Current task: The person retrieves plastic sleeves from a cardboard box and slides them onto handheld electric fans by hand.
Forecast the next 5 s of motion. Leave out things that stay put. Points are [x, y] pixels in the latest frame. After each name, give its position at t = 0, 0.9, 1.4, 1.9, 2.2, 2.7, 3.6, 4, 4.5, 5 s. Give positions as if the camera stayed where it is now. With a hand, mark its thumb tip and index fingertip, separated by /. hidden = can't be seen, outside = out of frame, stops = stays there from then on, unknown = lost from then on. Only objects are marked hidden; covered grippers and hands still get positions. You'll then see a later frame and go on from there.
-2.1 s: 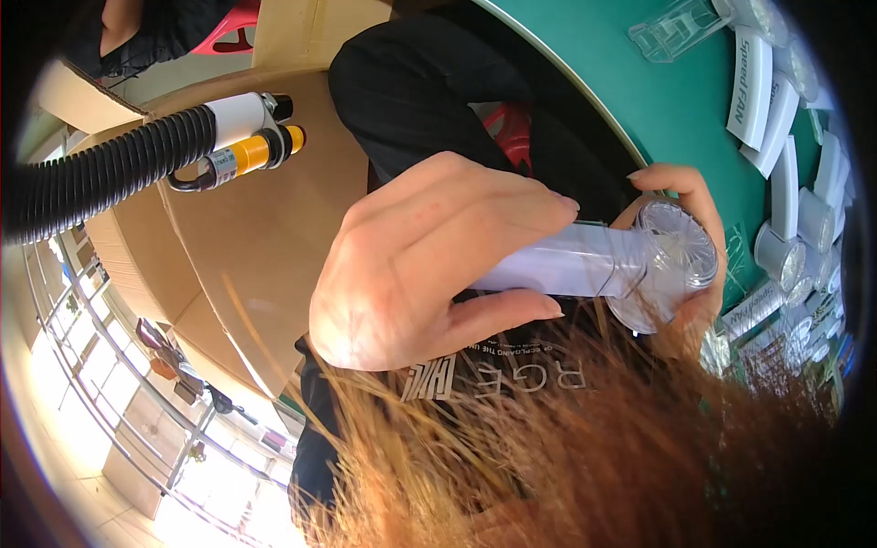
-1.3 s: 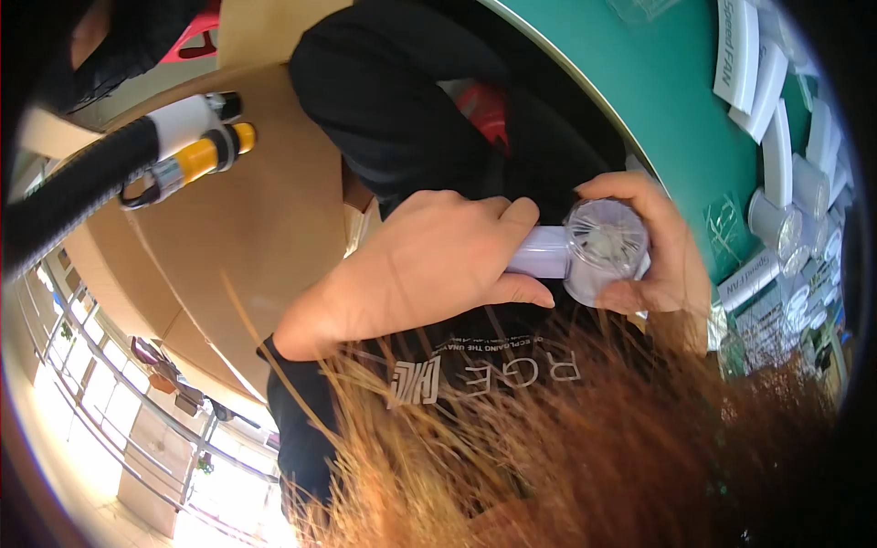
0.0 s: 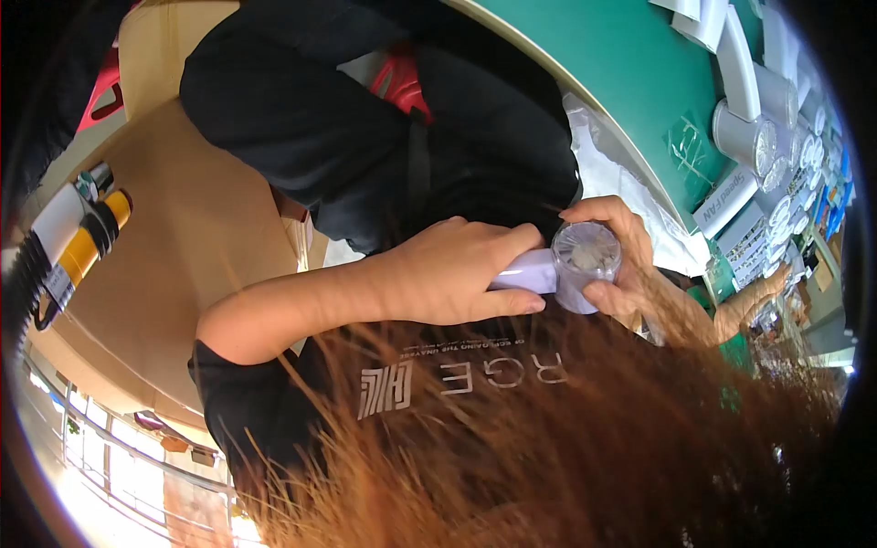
lavender handheld fan: [551, 269] [533, 280] [549, 287] [538, 293] [529, 294] [302, 134] hidden hidden hidden hidden
clear plastic sleeve: [526, 271] [517, 279] [526, 291] [527, 295] [517, 296] [268, 130] hidden hidden hidden hidden
clear plastic sleeve: outside outside outside outside outside outside outside outside [233, 150] [174, 114]
left hand: [538, 307]/[521, 260] [538, 303]/[508, 282] [544, 324]/[534, 277] [494, 300]/[510, 270] [491, 299]/[507, 270] [191, 113]/[222, 83] [224, 42]/[260, 42] unknown
right hand: [580, 297]/[572, 215] [554, 273]/[541, 249] [565, 316]/[566, 254] [572, 271]/[553, 249] [563, 281]/[543, 258] [322, 205]/[333, 116] unknown

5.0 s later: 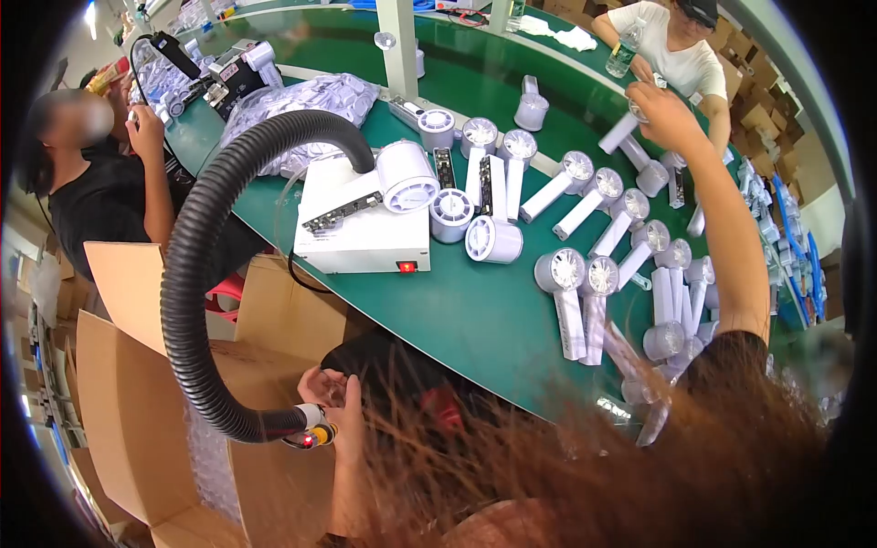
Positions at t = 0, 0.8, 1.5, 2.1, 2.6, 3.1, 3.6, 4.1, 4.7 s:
lavender handheld fan: [625, 126] [459, 490] [462, 481] [385, 427] [355, 412] [462, 449] [474, 469] [475, 467] [480, 460]
clear plastic sleeve: [326, 389] [324, 408] [347, 399] [318, 424] [306, 440] [390, 442] [441, 472] [447, 467] [453, 466]
left hand: [353, 380]/[320, 367] [334, 390]/[313, 391] [372, 402]/[354, 374] [343, 430]/[320, 397] [318, 440]/[303, 402] [394, 451]/[390, 432] [477, 539]/[470, 457] [405, 542]/[419, 418] [399, 540]/[419, 423]
right hand: [648, 126]/[631, 95] [472, 461]/[454, 455] [492, 470]/[467, 456] [416, 434]/[393, 420] [381, 445]/[364, 404] [497, 473]/[473, 425] [512, 462]/[450, 439] [522, 462]/[476, 430] [500, 472]/[494, 461]

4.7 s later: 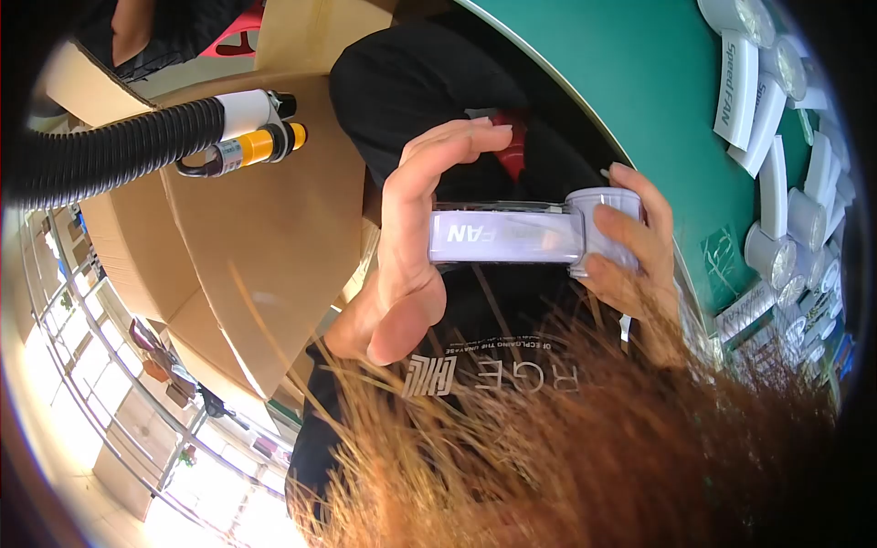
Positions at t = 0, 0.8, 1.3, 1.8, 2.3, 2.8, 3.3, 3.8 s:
lavender handheld fan: [548, 236] [562, 250] [568, 308] [573, 323] hidden hidden hidden hidden
clear plastic sleeve: [504, 234] [523, 248] [549, 306] [562, 318] hidden hidden hidden hidden
thin clear plastic bag: hidden hidden hidden hidden hidden hidden [229, 126] [264, 104]
bunch of clear plastic sleeves: hidden hidden hidden hidden hidden hidden [229, 126] [264, 104]
left hand: [364, 377]/[455, 123] [536, 313]/[537, 184] [541, 332]/[545, 288] [571, 339]/[556, 309] [622, 369]/[623, 170] [266, 367]/[257, 337] [236, 154]/[209, 134] [280, 107]/[247, 89]
right hand: [572, 269]/[577, 251] [578, 282]/[582, 268] [583, 332]/[583, 269] [592, 322]/[590, 292] unknown

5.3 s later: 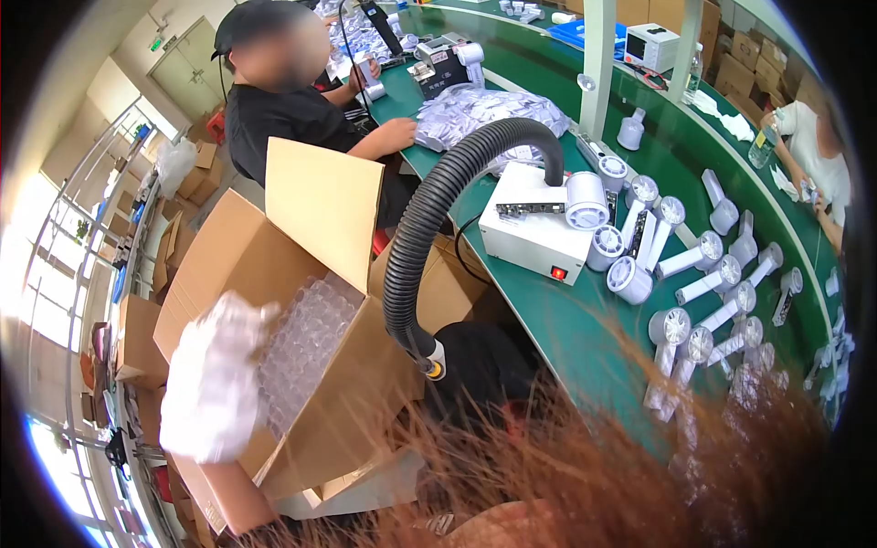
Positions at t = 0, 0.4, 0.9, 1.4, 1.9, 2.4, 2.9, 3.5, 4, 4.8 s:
thin clear plastic bag: [217, 377] [519, 413] [597, 351] [589, 348] [595, 352] [602, 356] [622, 321] [737, 290] [595, 519] hidden
bunch of clear plastic sleeves: [217, 377] [506, 411] [589, 349] [582, 348] [590, 353] [596, 355] [614, 334] [633, 323] stops
left hand: [195, 380]/[194, 335] [497, 405]/[553, 415] [558, 349]/[616, 391] [523, 406]/[536, 405] [582, 379]/[568, 320] [582, 373]/[576, 308] [589, 345]/[575, 284] [594, 339]/[577, 288] [592, 337]/[582, 293] [605, 310]/[589, 273]
right hand: [549, 487]/[571, 435] [538, 465]/[569, 417] [613, 338]/[629, 334] [610, 322]/[625, 320] [589, 328]/[609, 305] [608, 309]/[616, 312] [625, 287]/[635, 289] [781, 304]/[786, 300] [609, 524]/[616, 514] [619, 506]/[631, 495]

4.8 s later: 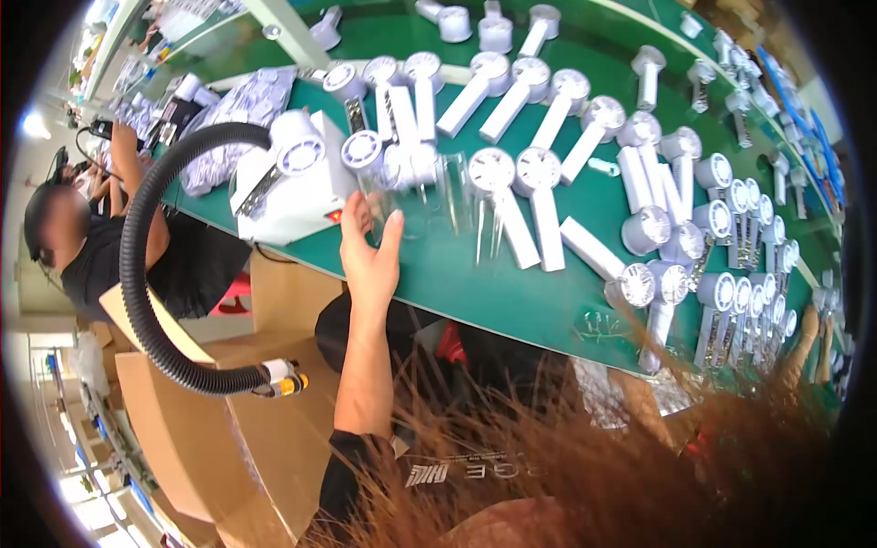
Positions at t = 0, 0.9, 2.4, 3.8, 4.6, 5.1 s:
clear plastic sleeve: [374, 203] [324, 349] [324, 357] [318, 366] [306, 409] [339, 407]
lavender handheld fan: [647, 75] [647, 75] [504, 437] [409, 379] [337, 361] [402, 360]
left hand: [396, 216]/[359, 194] [319, 341]/[314, 328] [337, 346]/[309, 345] [295, 355]/[303, 342] [286, 408]/[293, 368] [322, 401]/[333, 376]
right hand: [612, 348]/[616, 331] [687, 280]/[670, 233] [511, 463]/[491, 405] [411, 369]/[409, 362] [354, 375]/[334, 352] [420, 365]/[410, 346]

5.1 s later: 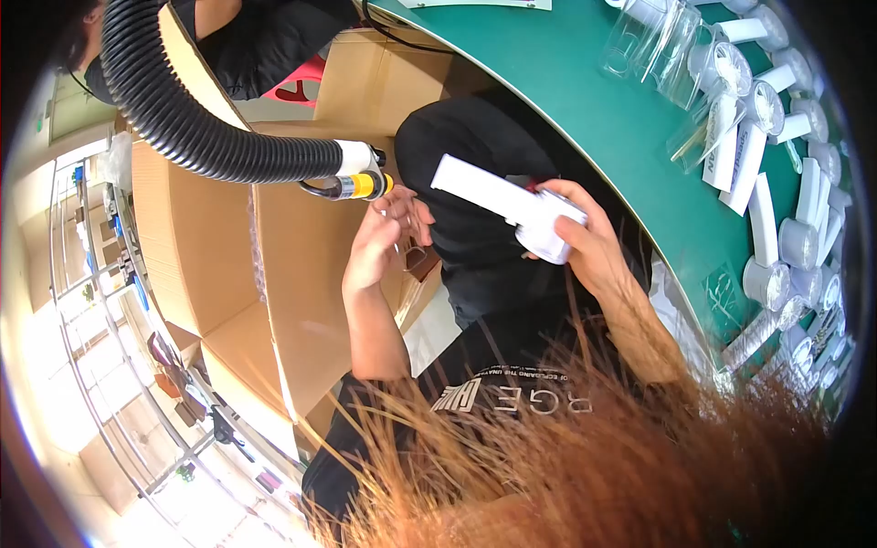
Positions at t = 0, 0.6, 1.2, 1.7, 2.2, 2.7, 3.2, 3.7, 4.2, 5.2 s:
clear plastic sleeve: [408, 236] [465, 268] [538, 249] [578, 257] [570, 258] [577, 303] [591, 365] [598, 367] hidden hidden
lavender handheld fan: [515, 205] [537, 262] [575, 256] [609, 266] [602, 268] [607, 313] [601, 372] [609, 374] hidden hidden
left hand: [392, 222]/[415, 192] [473, 293]/[482, 218] [330, 368]/[419, 200] [372, 368]/[431, 213] [367, 362]/[400, 205] [583, 334]/[588, 258] [589, 389]/[587, 366] [595, 395]/[599, 363] [594, 295]/[647, 247] [644, 40]/outside
right hand: [553, 226]/[540, 194] [566, 296]/[555, 230] [616, 259]/[586, 213] [662, 289]/[629, 223] [620, 312]/[624, 227] [612, 333]/[628, 288] [608, 385]/[608, 356] [608, 390]/[618, 357] unknown

